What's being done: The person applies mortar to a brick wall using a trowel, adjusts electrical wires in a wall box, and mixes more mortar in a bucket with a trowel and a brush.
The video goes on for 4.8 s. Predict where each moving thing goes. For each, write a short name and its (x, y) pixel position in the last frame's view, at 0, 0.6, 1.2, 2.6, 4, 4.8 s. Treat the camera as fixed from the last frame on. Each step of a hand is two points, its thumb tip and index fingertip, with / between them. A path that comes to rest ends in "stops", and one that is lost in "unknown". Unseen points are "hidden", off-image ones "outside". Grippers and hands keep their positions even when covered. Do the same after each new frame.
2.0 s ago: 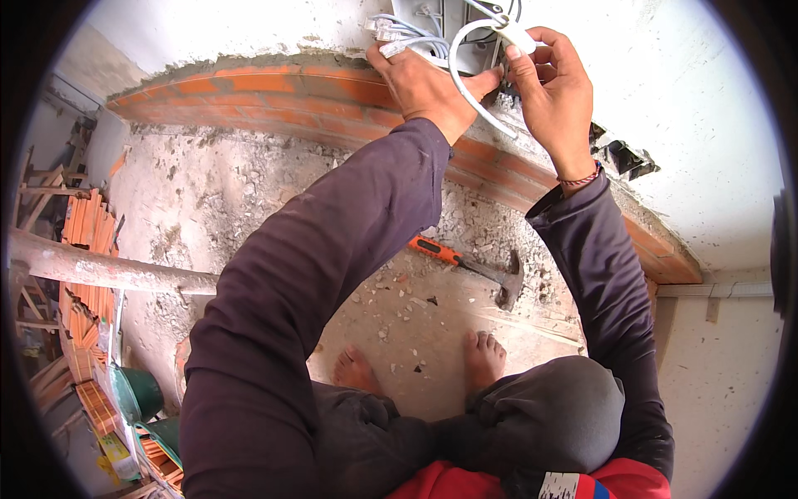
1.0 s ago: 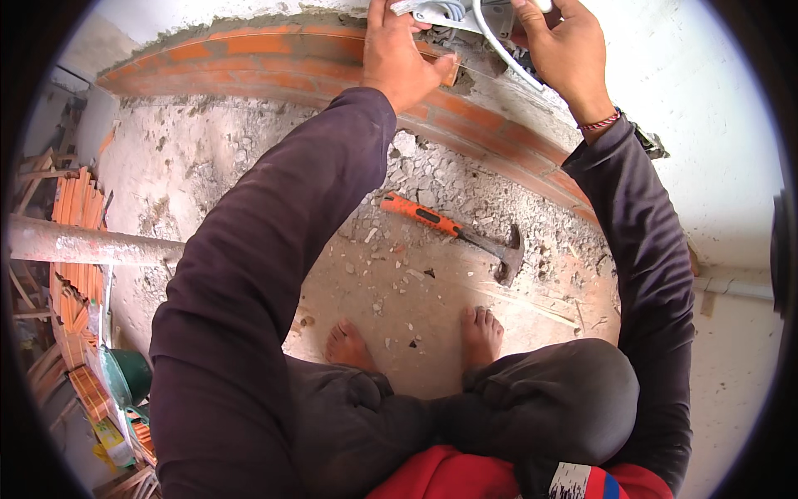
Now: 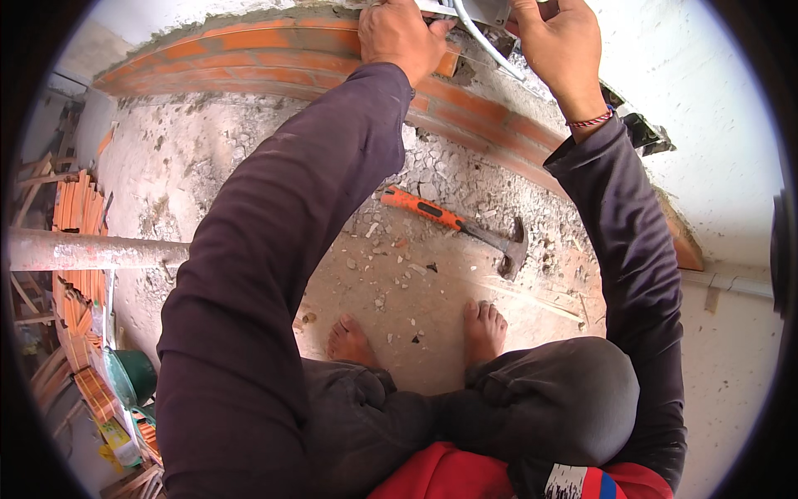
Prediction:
electrical box with white and grey cables: (474, 12) (465, 24) (464, 28) (465, 14) (460, 51) (457, 44)
left hand: (432, 21)/outside (419, 16)/(398, 10) (410, 11)/(393, 7) (415, 45)/(392, 4) (460, 49)/outside (425, 37)/(419, 7)
right hand: outside outside (498, 7)/outside (512, 0)/(520, 1) outside (507, 23)/(524, 4)

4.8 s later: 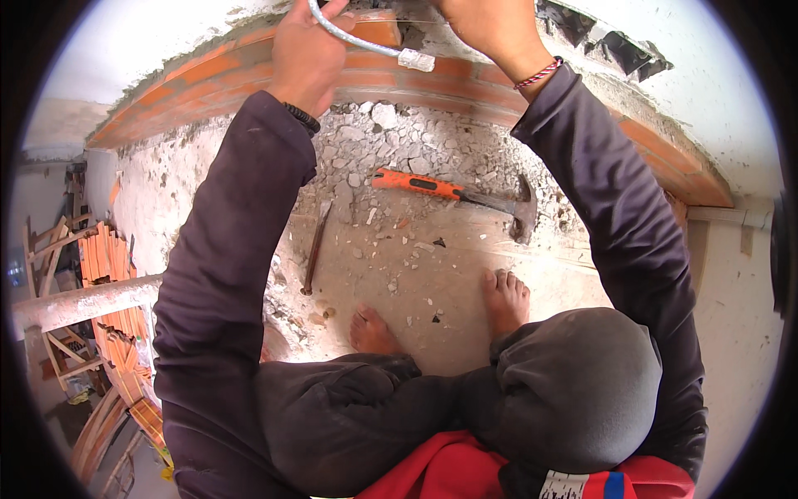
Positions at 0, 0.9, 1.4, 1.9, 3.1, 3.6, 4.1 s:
electrical box with white and grey cables: (368, 12) outside stops
steel trowel with wooden handle: hidden hidden (220, 376) (220, 376) (181, 344) (209, 350) (210, 333)
left hand: (351, 16)/outside (282, 121)/(277, 100) (384, 345)/(391, 344) (372, 379)/(375, 376) (315, 399)/(317, 382) (295, 418)/(288, 392) (302, 450)/(322, 428)
right hand: outside (541, 264)/(487, 251) (628, 265)/(523, 317) (523, 259)/(440, 341) (180, 362)/(178, 352) (210, 378)/(205, 363) (194, 353)/(185, 334)

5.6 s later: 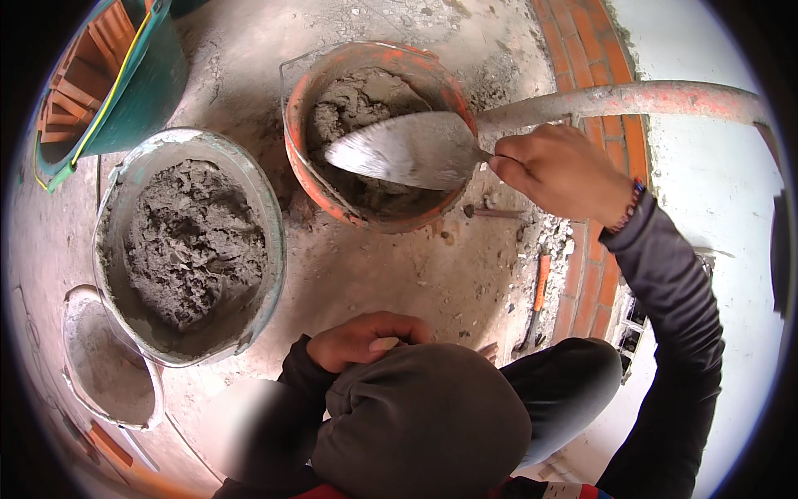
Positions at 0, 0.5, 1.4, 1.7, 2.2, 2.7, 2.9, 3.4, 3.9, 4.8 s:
steel trowel with wooden handle: (443, 152) (470, 147) (449, 130) (452, 124) (499, 131) (435, 186) (432, 200) (466, 121) (513, 122) (503, 228)
left hand: (379, 348)/(420, 360) (374, 344)/(408, 360) (410, 349)/(403, 337) (408, 342)/(401, 333) (407, 343)/(399, 332) (408, 347)/(399, 332) (408, 348)/(399, 334) (407, 345)/(397, 333) (406, 346)/(396, 332) (367, 336)/(367, 327)
right hand: (506, 163)/(521, 167) (505, 153)/(521, 143) (509, 177)/(509, 156) (509, 166)/(529, 174) (538, 129)/(558, 127) (468, 181)/(496, 187) (474, 198)/(500, 206) (506, 188)/(518, 180) (554, 139)/(570, 133) (508, 264)/(515, 260)

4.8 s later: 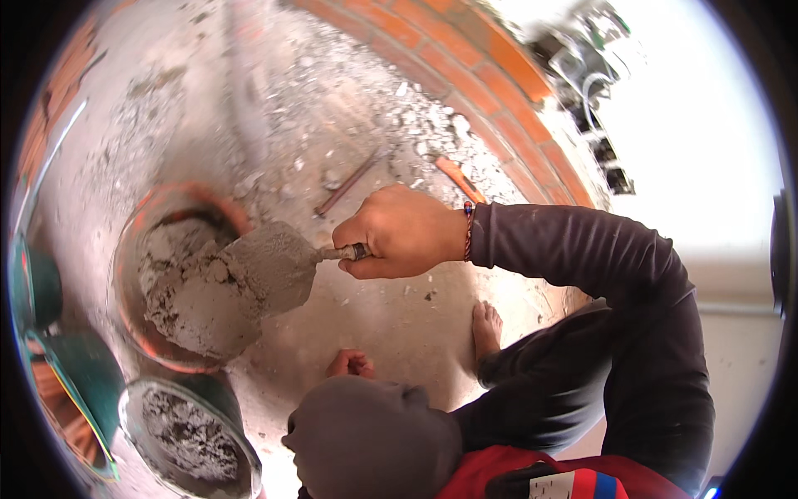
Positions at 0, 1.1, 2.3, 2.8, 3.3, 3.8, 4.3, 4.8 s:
electrical box with white and grey cables: (583, 52) (583, 52) (582, 71) (560, 57) (558, 58) (552, 70) hidden hidden
steel trowel with wooden handle: (289, 262) (551, 256) (537, 266) (538, 261) (551, 253) (578, 244) (590, 159) (562, 175)
left hand: (362, 363)/(356, 356) (624, 144)/(579, 125) (598, 96)/(577, 90) (572, 84)/(559, 70) (577, 73)/(566, 64) (579, 67)/(566, 60) (585, 69)/(573, 67) (586, 72)/(572, 67)
right hand: (345, 266)/(352, 251) (568, 282)/(571, 280) (557, 291)/(556, 285) (559, 287)/(559, 281) (571, 277)/(573, 272) (605, 263)/(609, 256) (611, 181)/(610, 187) (575, 196)/(571, 207)

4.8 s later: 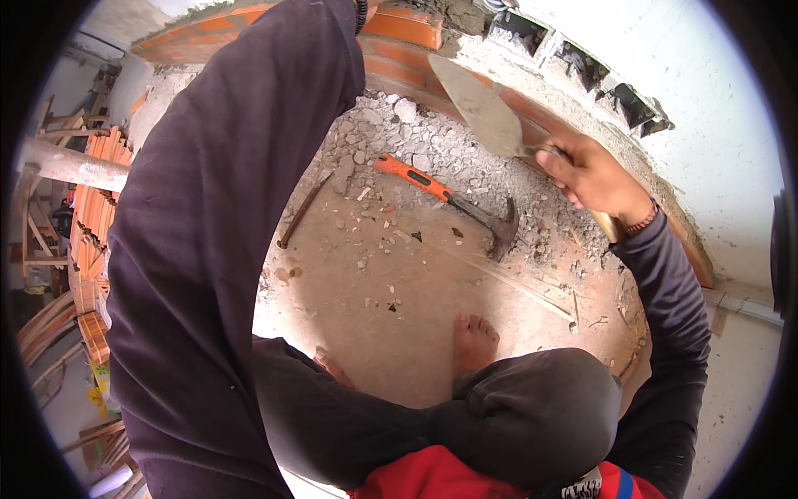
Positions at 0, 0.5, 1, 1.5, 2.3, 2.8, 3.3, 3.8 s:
steel trowel with wooden handle: (501, 127) (508, 82) (520, 99) (490, 38) (532, 147) (525, 174) (497, 182) (254, 266)
left hand: outside outside outside outside outside outside/(471, 6) outside (212, 474)/(221, 432)
right hand: (534, 153)/(543, 169) (535, 86)/(539, 116) (560, 139)/(552, 151) (515, 38)/(507, 53) (576, 194)/(565, 197) (551, 232)/(552, 236) (527, 239)/(527, 238) (299, 281)/(310, 262)

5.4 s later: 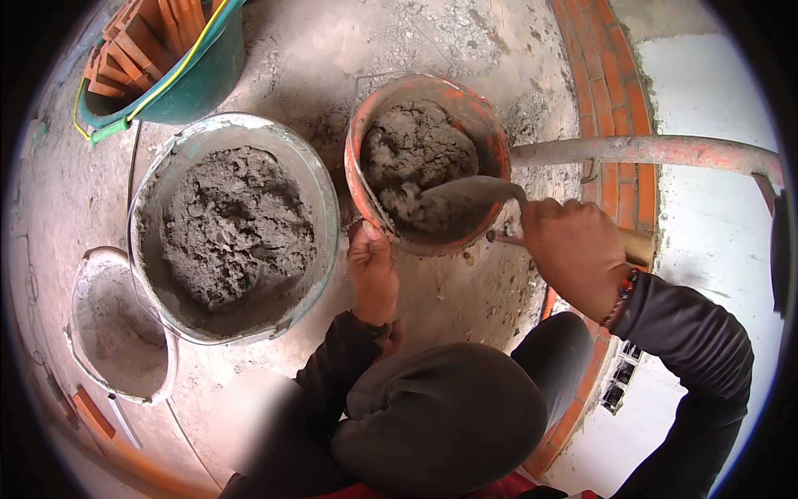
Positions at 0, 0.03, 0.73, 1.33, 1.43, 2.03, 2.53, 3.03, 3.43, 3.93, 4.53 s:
steel trowel with wooden handle: (489, 193) (491, 192) (511, 165) (482, 200) (479, 203) (498, 168) (453, 190) (489, 201) stops
left hand: (371, 226)/(390, 229) (372, 225)/(391, 228) (379, 225)/(391, 217) (385, 231)/(398, 227) (385, 231)/(397, 225) (391, 253)/(398, 244) (360, 395)/(402, 352) outside outside outside (371, 2)/(368, 24)
right hand: (544, 227)/(547, 223) (546, 224)/(553, 221) (556, 184)/(570, 182) (514, 214)/(532, 218) (513, 216)/(530, 220) (547, 211)/(556, 194) (495, 209)/(496, 211) (634, 287)/(640, 275) (558, 335)/(558, 329) (547, 339)/(550, 332) (545, 348)/(547, 338)

